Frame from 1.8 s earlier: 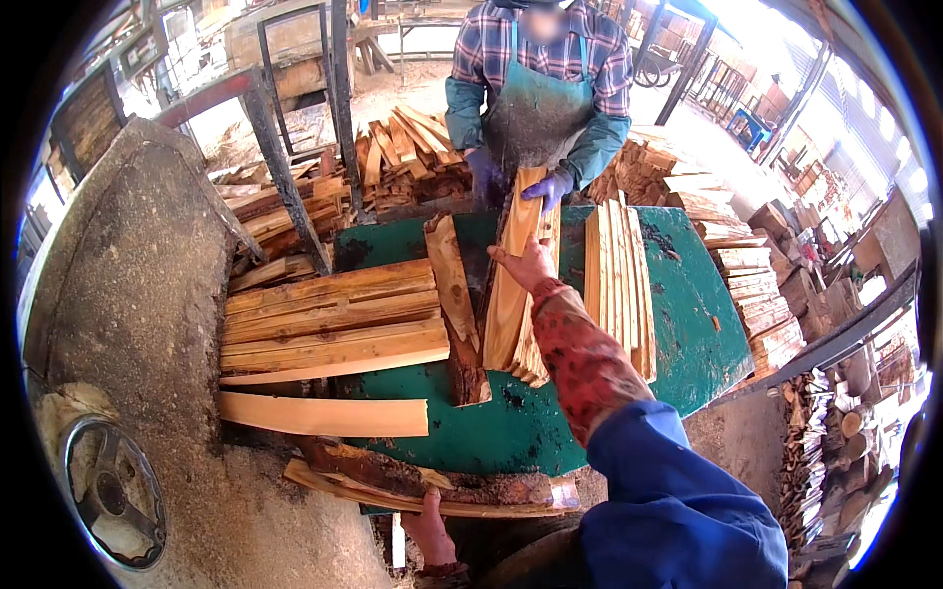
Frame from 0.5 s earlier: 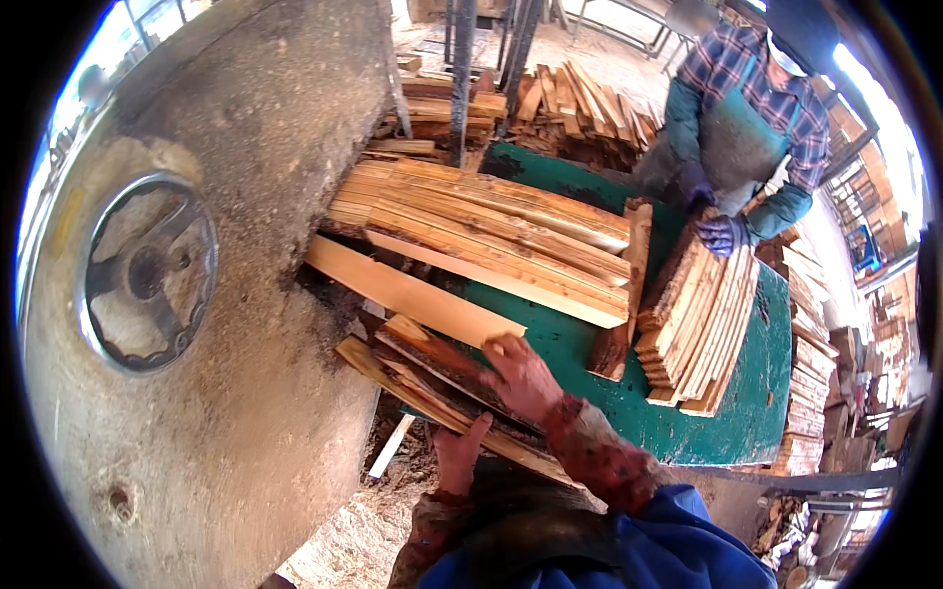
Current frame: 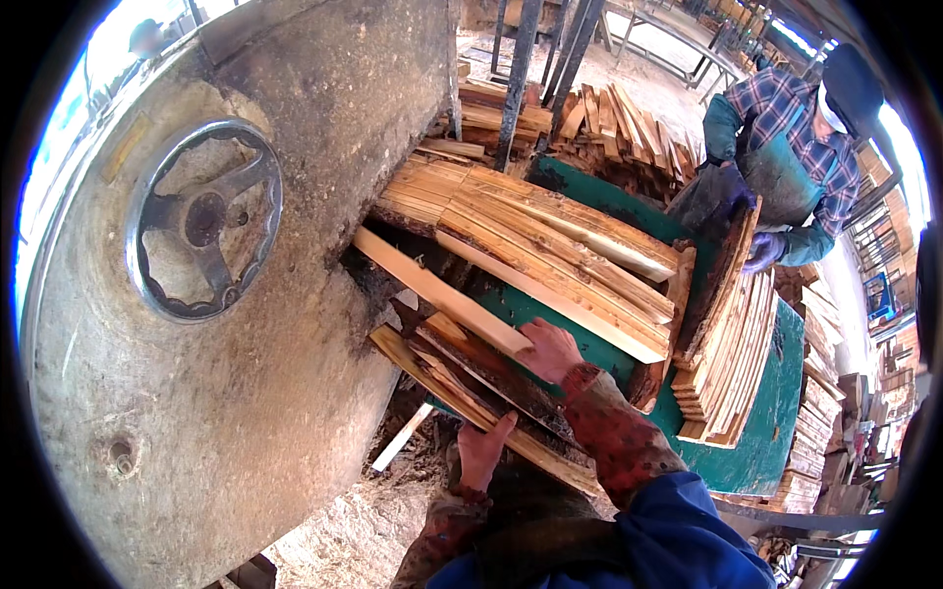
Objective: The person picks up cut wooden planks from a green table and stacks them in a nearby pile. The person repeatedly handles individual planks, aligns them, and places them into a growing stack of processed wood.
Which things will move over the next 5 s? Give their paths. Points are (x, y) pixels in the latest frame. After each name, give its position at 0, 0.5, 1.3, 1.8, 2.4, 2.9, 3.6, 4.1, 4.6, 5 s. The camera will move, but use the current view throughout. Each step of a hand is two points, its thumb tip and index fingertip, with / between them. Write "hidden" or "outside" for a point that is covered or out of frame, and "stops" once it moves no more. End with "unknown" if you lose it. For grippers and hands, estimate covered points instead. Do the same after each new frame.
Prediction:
bundle of bark-edged offcuts: (479, 405) (482, 406) (507, 408) (505, 407) (504, 411) (496, 405) (478, 401) (484, 396) (480, 392) (489, 389)
thin orange plank: (442, 293) (512, 362) (532, 380) (529, 380) (526, 382) (522, 377) (492, 348) (495, 352) (489, 349) (516, 368)
left hand: (512, 415)/(500, 408) (503, 417)/(488, 407) (499, 412)/(480, 402) (495, 412)/(479, 405) (488, 412)/(470, 404) (502, 416)/(482, 402) (512, 415)/(502, 410) (516, 415)/(505, 408) stops
right hand: (522, 354)/(527, 337) (592, 446)/(593, 425) (594, 456)/(606, 436) (596, 450)/(606, 431) (597, 447)/(607, 430) (593, 449)/(602, 432) (507, 366)/(511, 340) (447, 273)/(451, 232) (442, 270)/(447, 249) (465, 283)/(475, 282)

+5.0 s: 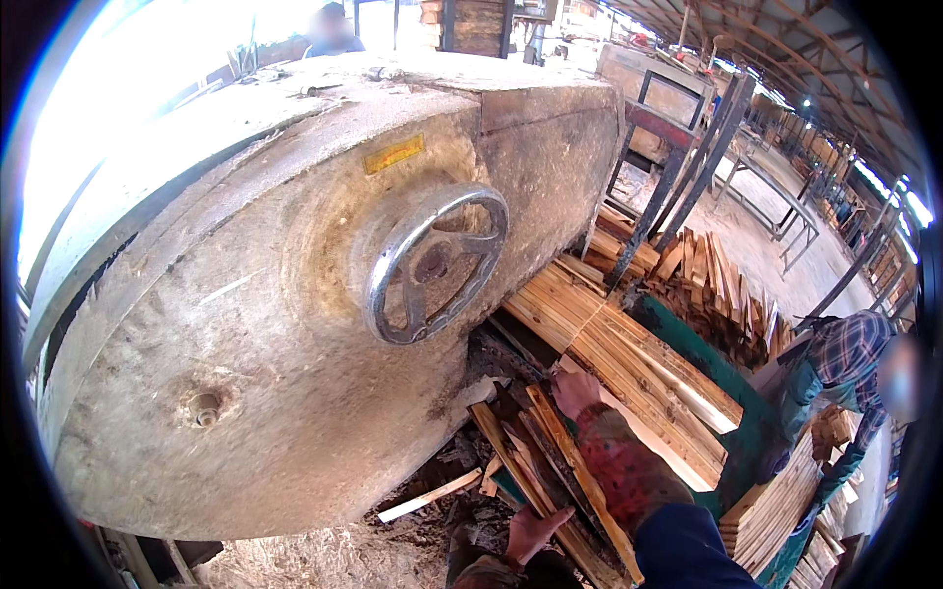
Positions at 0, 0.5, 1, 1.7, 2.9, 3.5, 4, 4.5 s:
bundle of bark-edged offcuts: (548, 483) (551, 484) (553, 494) (543, 503) (551, 485) stops
dark bark slab: (528, 350) (569, 409) (576, 420) (564, 477) (533, 474) stops
left hand: (569, 510)/(558, 503) (567, 509)/(556, 505) (564, 507)/(553, 500) (558, 508)/(552, 501) (569, 508)/(555, 499) (557, 508)/(541, 501) (554, 505)/(534, 501) (551, 505)/(528, 500)
right hand: (557, 388)/(565, 389) (632, 500)/(638, 505) (626, 495)/(631, 484) (623, 566)/(635, 539) (591, 556)/(607, 525) stops

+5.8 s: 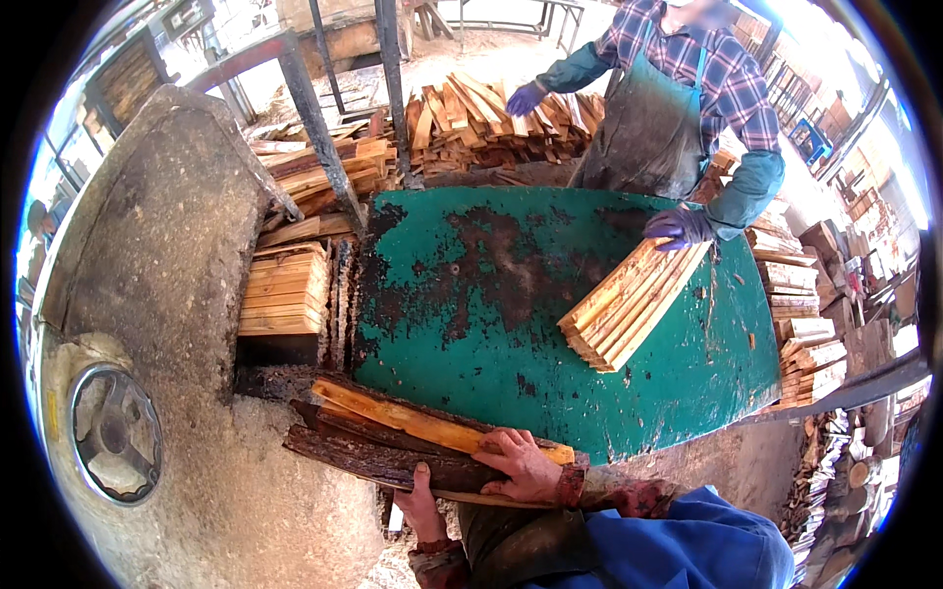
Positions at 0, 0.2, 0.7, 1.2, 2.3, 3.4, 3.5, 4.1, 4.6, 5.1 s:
thin orange plank: (427, 424) (430, 427) (422, 420) (424, 419) (424, 421) (408, 413) (395, 408) (375, 404) (361, 399) (400, 406)
dark bark slab: (395, 461) (395, 463) (389, 457) (391, 458) (393, 459) (416, 468) (415, 463) (407, 461) stops
short bark piece: hidden hidden hidden hidden (402, 256) (410, 438) (411, 428) (447, 421) stops
right hand: (488, 491)/(477, 455) (487, 491)/(476, 456) (489, 490)/(479, 455) (491, 489)/(482, 455) (492, 489)/(483, 454) (456, 441)/(425, 392) (462, 444)/(444, 395) (481, 443)/(474, 397) (473, 431)/(470, 404) (481, 458)/(470, 419)

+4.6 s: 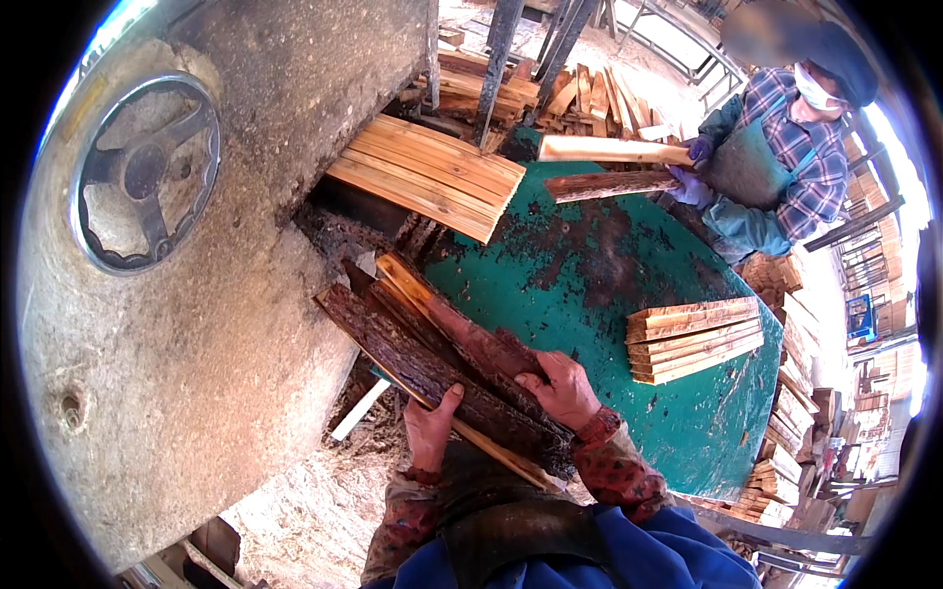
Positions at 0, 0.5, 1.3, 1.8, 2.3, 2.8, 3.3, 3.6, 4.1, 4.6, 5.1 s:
thin orange plank: (420, 294) (455, 321) (433, 299) (435, 303) hidden hidden hidden hidden hidden hidden hidden
dark bark slab: (433, 377) (428, 371) (469, 402) (469, 404) (424, 370) (422, 367) (413, 366) (420, 370) (417, 364) stops
wide reddish bark slab: (611, 184) (611, 184) (451, 358) (440, 355) (460, 329) (459, 334) (453, 341) (445, 339) (435, 339) (425, 334) (441, 339)
thin pale edge plank: hidden hidden hidden hidden hidden hidden hidden hidden (360, 214) (373, 208) (413, 235)
right hand: (521, 379)/(530, 353) (510, 408)/(524, 366) (497, 381)/(495, 326) (497, 389)/(496, 332) (521, 416)/(545, 364) (515, 416)/(537, 366) (499, 415)/(526, 365) (525, 423)/(540, 382) (448, 269)/(456, 230) (424, 249)/(430, 219) (503, 295)/(508, 285)

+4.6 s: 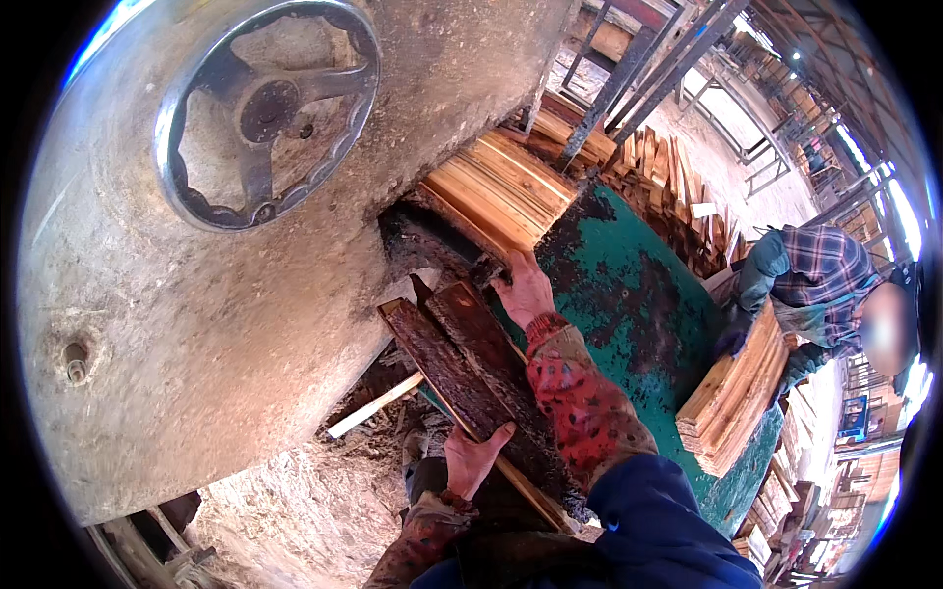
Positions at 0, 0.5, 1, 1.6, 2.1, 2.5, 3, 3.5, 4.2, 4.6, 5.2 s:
bundle of bark-edged offcuts: (479, 395) (487, 396) (495, 395) (495, 397) (493, 393) (494, 394) (498, 400) (497, 412) (494, 412) (497, 414) (499, 404)
dark bark slab: (457, 387) (461, 391) (459, 391) (462, 392) (462, 395) (462, 394) (458, 395) (465, 412) (460, 413) (461, 416) (464, 400)
wide reddish bark slab: (494, 368) (506, 377) (511, 383) (509, 380) (507, 381) (509, 382) (515, 390) (508, 403) (502, 406) (509, 407) (518, 390)
thin pale edge plank: (460, 228) (494, 266) (548, 368) (535, 352) (533, 352) (536, 355) (544, 362) (530, 377) (524, 377) (529, 380) (549, 378)
narrow bark scraps: hidden hidden hidden hidden hidden hidden (723, 367) (723, 367) (713, 435) (722, 447) (718, 406)
left hand: (509, 425)/(492, 410) (509, 426)/(491, 413) (504, 425)/(486, 413) (503, 424)/(486, 411) (503, 422)/(484, 410) (503, 422)/(485, 409) (499, 421)/(473, 408) (475, 415)/(451, 407) (471, 411)/(441, 410) (479, 414)/(454, 408) (495, 420)/(469, 410)
right hand: (496, 281)/(510, 254) (559, 343)/(565, 335) (615, 461)/(616, 445) (551, 445)/(580, 404) (551, 444)/(578, 405) (561, 449)/(584, 411) (582, 463)/(602, 431) (627, 459)/(646, 440) (696, 456)/(710, 441) (710, 476)/(718, 469) (718, 471)/(731, 445)

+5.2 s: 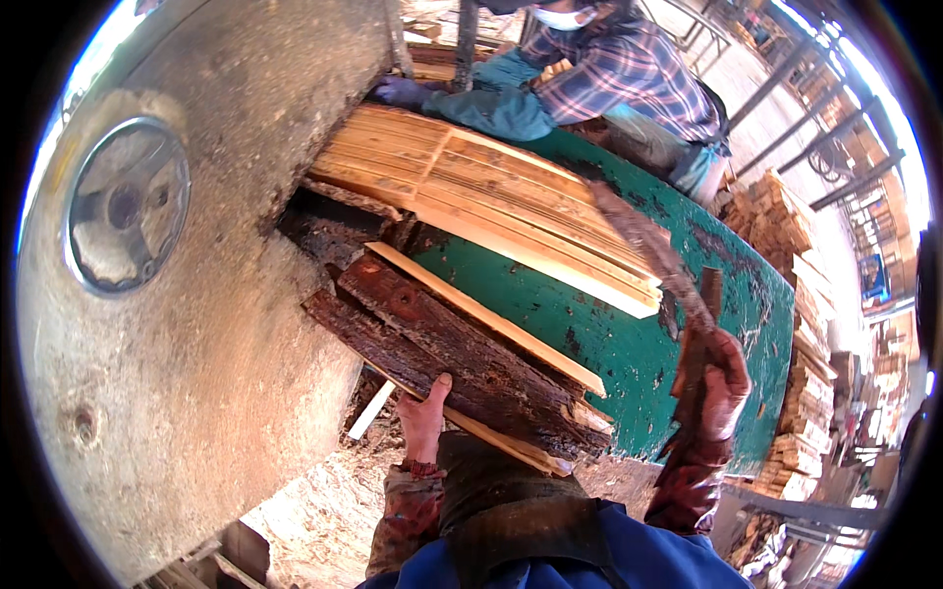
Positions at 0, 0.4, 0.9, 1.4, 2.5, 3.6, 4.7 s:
bundle of bark-edged offcuts: (449, 358) (436, 353) (434, 354) (428, 352) (423, 350) (426, 355) (436, 356)
wide reddish bark slab: (464, 339) (442, 317) (437, 315) (449, 318) (430, 308) (439, 316) (447, 312)
thin pale edge plank: (489, 317) (483, 310) (475, 306) (484, 309) hidden (456, 298) (446, 289)
narrow bark scraps: (682, 294) (448, 339) (446, 335) (376, 347) (396, 341) (395, 347) (408, 365)
orange-brown slab: (351, 197) (351, 197) (351, 197) (351, 197) (345, 224) (419, 276) (409, 335)
thin reddish wood strip: hidden hidden hidden hidden (396, 206) (396, 206) (450, 256)
left hand: (445, 375)/(426, 373) (452, 374)/(438, 367) (450, 377)/(437, 368) (446, 384)/(440, 377) (462, 377)/(446, 363) (457, 377)/(442, 368) (451, 378)/(434, 366)
right hand: (709, 371)/(715, 337) (518, 382)/(495, 334) (527, 378)/(504, 344) (454, 412)/(435, 379) (397, 260)/(396, 232) (523, 355)/(516, 315) (462, 294)/(474, 254)

